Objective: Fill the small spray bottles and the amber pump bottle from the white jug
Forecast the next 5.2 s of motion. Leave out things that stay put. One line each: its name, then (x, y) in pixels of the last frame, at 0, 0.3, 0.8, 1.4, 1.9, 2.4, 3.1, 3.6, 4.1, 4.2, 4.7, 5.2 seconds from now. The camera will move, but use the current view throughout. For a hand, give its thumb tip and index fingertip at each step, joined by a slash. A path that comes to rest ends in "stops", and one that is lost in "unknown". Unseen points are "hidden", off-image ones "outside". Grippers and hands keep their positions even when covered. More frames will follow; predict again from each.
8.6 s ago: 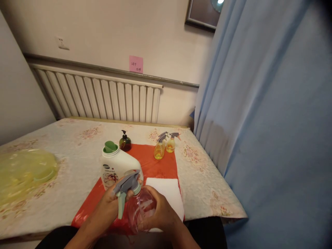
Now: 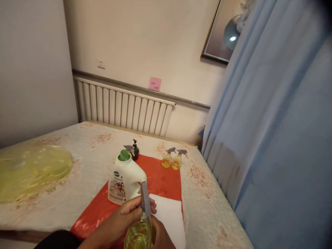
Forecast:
yellow ribbed spray bottle: (139, 235) (140, 236) (145, 232) (147, 229) (148, 231) (147, 232) (145, 234) (144, 235) stops
grey trigger spray head with tube: hidden (147, 200) (148, 195) (148, 193) (149, 192) (148, 193) stops
right hand: outside/(137, 217) outside/(139, 215) outside/(139, 213) stops

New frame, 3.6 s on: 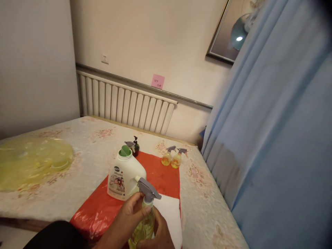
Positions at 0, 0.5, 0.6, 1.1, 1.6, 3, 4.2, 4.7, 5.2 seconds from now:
grey trigger spray head with tube: (148, 190) (149, 192) (149, 192) (149, 192) (149, 191) (149, 184) (143, 177) (143, 177) (97, 172)
left hand: (151, 205)/(152, 196) (147, 205)/(152, 194) (147, 205)/(153, 194) (148, 208)/(153, 196) (151, 209)/(152, 197) (149, 197)/(151, 193) (145, 191)/(144, 191) (144, 191)/(145, 192) (108, 178)/(111, 171)

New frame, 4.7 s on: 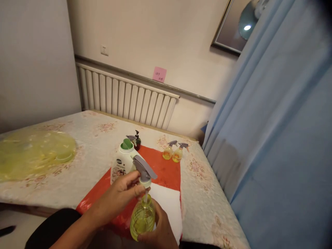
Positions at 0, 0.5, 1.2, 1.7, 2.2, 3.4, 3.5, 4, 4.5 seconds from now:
yellow ribbed spray bottle: (143, 219) (143, 217) (155, 175) (152, 156) (146, 148) (143, 145) stops
grey trigger spray head with tube: (145, 169) (100, 163) (78, 188) (83, 190) (88, 189) stops
left hand: (146, 183)/(147, 183) (111, 170)/(113, 163) (86, 193)/(87, 185) (90, 197)/(92, 190) (91, 196)/(93, 185) (92, 196)/(95, 189) (92, 196)/(95, 190) (92, 196)/(95, 189) (91, 195)/(97, 187)
right hand: (136, 239)/(142, 202) (139, 236)/(143, 199) (151, 185)/(154, 164) (150, 164)/(151, 148) (149, 156)/(147, 139) (149, 150)/(144, 137) stops

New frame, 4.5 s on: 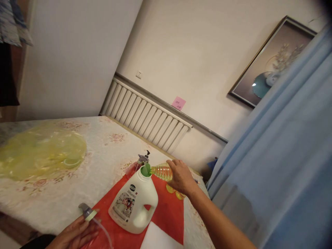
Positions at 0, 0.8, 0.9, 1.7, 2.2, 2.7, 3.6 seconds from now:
right hand: (171, 180)/(167, 164) (173, 178)/(166, 162) (174, 178)/(166, 162) (173, 174)/(165, 161) stops

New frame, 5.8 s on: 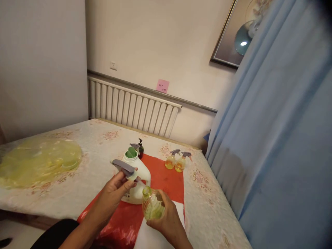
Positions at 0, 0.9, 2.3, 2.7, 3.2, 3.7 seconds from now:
yellow ribbed spray bottle: (153, 206) (150, 211) (155, 215) (155, 218) (154, 217) (155, 221)
grey trigger spray head with tube: (125, 168) (141, 181) (156, 178) (157, 180) (158, 180) (157, 186)
left hand: (135, 178)/(136, 169) (146, 195)/(151, 186) (155, 187)/(155, 179) (155, 188)/(155, 184) (158, 187)/(157, 182) (159, 188)/(160, 182)
right hand: (150, 218)/(152, 196) (143, 228)/(148, 195) (148, 230)/(153, 198) (146, 235)/(151, 201) (146, 233)/(151, 201) (148, 237)/(150, 204)

